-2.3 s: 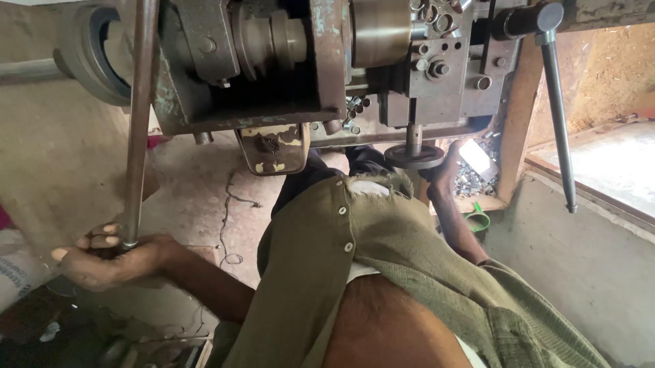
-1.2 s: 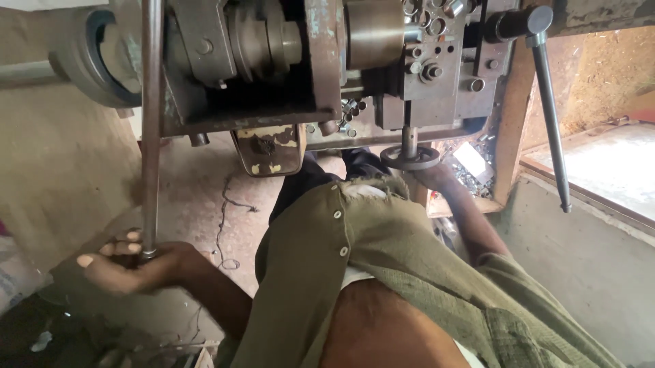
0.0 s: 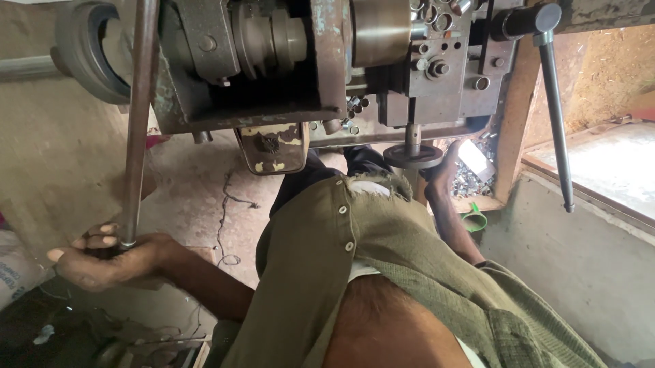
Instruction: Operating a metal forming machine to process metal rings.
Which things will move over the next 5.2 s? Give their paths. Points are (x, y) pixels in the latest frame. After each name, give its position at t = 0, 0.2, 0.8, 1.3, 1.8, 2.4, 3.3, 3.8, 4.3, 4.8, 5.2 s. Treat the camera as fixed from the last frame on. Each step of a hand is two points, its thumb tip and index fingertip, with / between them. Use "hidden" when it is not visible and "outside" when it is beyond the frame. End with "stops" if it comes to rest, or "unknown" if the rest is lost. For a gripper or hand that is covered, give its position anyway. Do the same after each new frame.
long steel lever: (137, 123) (138, 123) (135, 130) (149, 134) (136, 126) (143, 121) (144, 122) (138, 123) (139, 123) (143, 123) (147, 123)
left hand: (98, 234)/(63, 258) (101, 231)/(67, 255) (99, 236)/(64, 265) (122, 241)/(85, 267) (90, 236)/(50, 257) (105, 229)/(74, 253) (110, 232)/(74, 255) (100, 233)/(64, 261) (100, 234)/(68, 255) (107, 235)/(75, 256) (110, 231)/(70, 252)
right hand: (463, 147)/(427, 148) (461, 143)/(423, 147) (414, 152)/(410, 148) (398, 163)/(383, 157) (407, 167)/(402, 155) (465, 146)/(427, 151) (429, 169)/(421, 164) (389, 176)/(382, 162) (390, 170)/(388, 167) (466, 148)/(430, 153) (460, 152)/(427, 159)

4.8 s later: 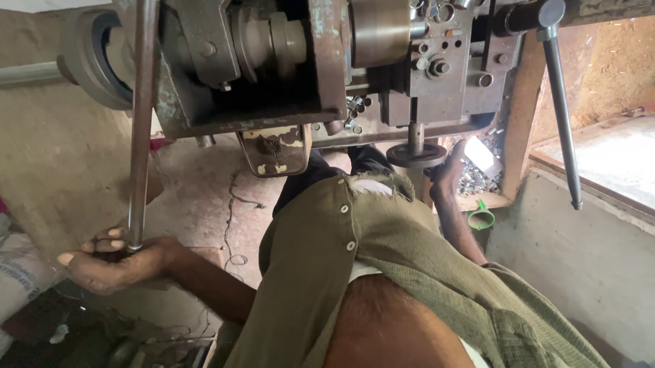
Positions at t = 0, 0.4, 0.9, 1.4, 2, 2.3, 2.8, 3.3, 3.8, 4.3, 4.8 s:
right hand: (468, 144)/(432, 150) (462, 148)/(429, 156) (421, 172)/(414, 164) (388, 178)/(383, 160) (452, 148)/(425, 148) (469, 143)/(429, 148) (440, 153)/(416, 159) (409, 174)/(400, 171) (395, 175)/(392, 164) (429, 156)/(407, 168) (468, 143)/(432, 150)

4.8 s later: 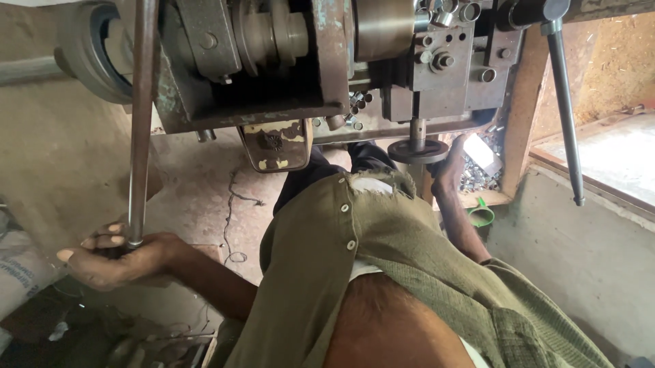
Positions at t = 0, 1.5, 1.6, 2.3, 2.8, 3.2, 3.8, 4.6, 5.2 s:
long steel lever: (141, 123) (130, 111) (132, 114) (138, 115) (135, 113) (137, 113) (134, 116) (140, 118) (134, 117)
left hand: (109, 231)/(71, 253) (96, 223)/(55, 246) (79, 243)/(87, 238) (100, 227)/(64, 252) (101, 229)/(61, 251) (103, 227)/(69, 249) (103, 229)/(70, 258) (106, 228)/(66, 251) (103, 230)/(64, 256)
right hand: (468, 138)/(432, 145) (394, 166)/(388, 155) (421, 164)/(410, 166) (470, 140)/(441, 140) (468, 136)/(427, 140) (413, 156)/(409, 150) (394, 157)/(389, 146) (463, 140)/(430, 143) (464, 133)/(426, 138)

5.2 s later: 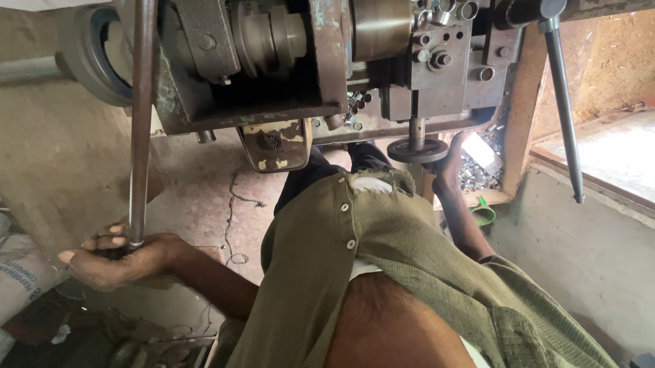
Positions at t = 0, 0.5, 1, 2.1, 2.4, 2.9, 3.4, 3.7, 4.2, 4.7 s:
long steel lever: (141, 121) (146, 124) (148, 123) (141, 123) (143, 118) (142, 120) (147, 121) (132, 125) (153, 123) (128, 130)
left hand: (110, 232)/(71, 257) (108, 229)/(77, 243) (117, 233)/(86, 259) (109, 231)/(72, 256) (112, 231)/(70, 257) (111, 235)/(75, 258) (120, 236)/(95, 260) (97, 248)/(55, 260) (116, 226)/(83, 249) (98, 241)/(56, 274)
right hand: (466, 137)/(428, 141) (426, 155)/(419, 154) (408, 154)/(400, 146) (469, 141)/(433, 146) (472, 141)/(429, 147) (389, 176)/(395, 152) (401, 162)/(393, 154) (390, 178)/(389, 160) (421, 162)/(410, 164) (460, 139)/(422, 144)

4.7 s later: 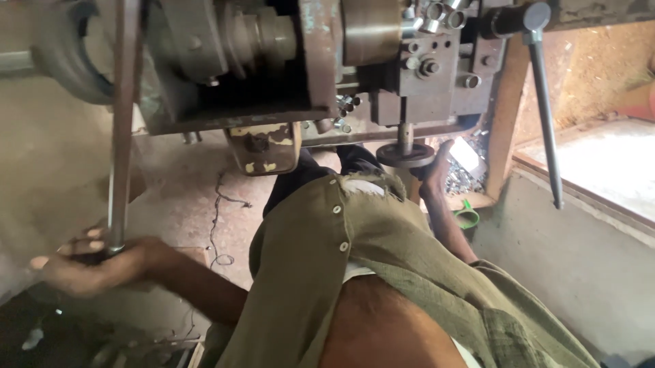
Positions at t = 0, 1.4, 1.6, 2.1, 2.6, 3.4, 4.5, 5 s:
long steel lever: (123, 123) (148, 119) (139, 118) (143, 119) (138, 117) (140, 111) (145, 117) (147, 124)
round metal handwheel: (404, 154) (412, 158) (412, 159) (413, 162) (414, 161) (416, 160) (389, 149) (382, 144)
left hand: (89, 234)/(44, 267) (120, 232)/(90, 261) (101, 229)/(59, 252) (107, 230)/(69, 254) (97, 233)/(65, 255) (108, 230)/(68, 250) (126, 238)/(143, 230) (166, 200)/(159, 185)
right hand: (455, 142)/(417, 146) (407, 163)/(395, 159) (396, 191)/(394, 172) (425, 161)/(408, 159) (463, 155)/(430, 156) (408, 163)/(416, 162) (404, 165)/(402, 157) (398, 175)/(388, 161)

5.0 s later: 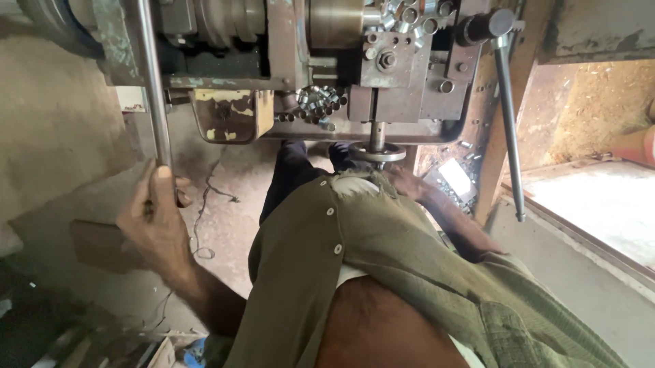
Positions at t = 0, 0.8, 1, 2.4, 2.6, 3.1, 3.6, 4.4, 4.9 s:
long steel lever: (155, 92) (147, 101) (153, 104) (142, 95) (142, 81) (121, 96) (115, 157) stops
small shiny metal ring: hidden hidden hidden hidden (382, 97) (318, 123) (293, 120) (264, 165) (179, 158)
left hand: (164, 169)/(158, 156) (160, 165)/(152, 152) (164, 165)/(159, 152) (168, 175)/(158, 161) (176, 169)/(168, 153) (178, 174)/(161, 168) (300, 177)/(247, 147) (281, 176)/(270, 172) (189, 168)/(182, 168)
right hand: (390, 183)/(381, 169) (407, 82)/outside (405, 83)/outside (433, 40)/(416, 42) (389, 83)/(384, 96) (328, 113)/(320, 124) (324, 111)/(286, 112) (365, 81)/(371, 68) (408, 63)/outside

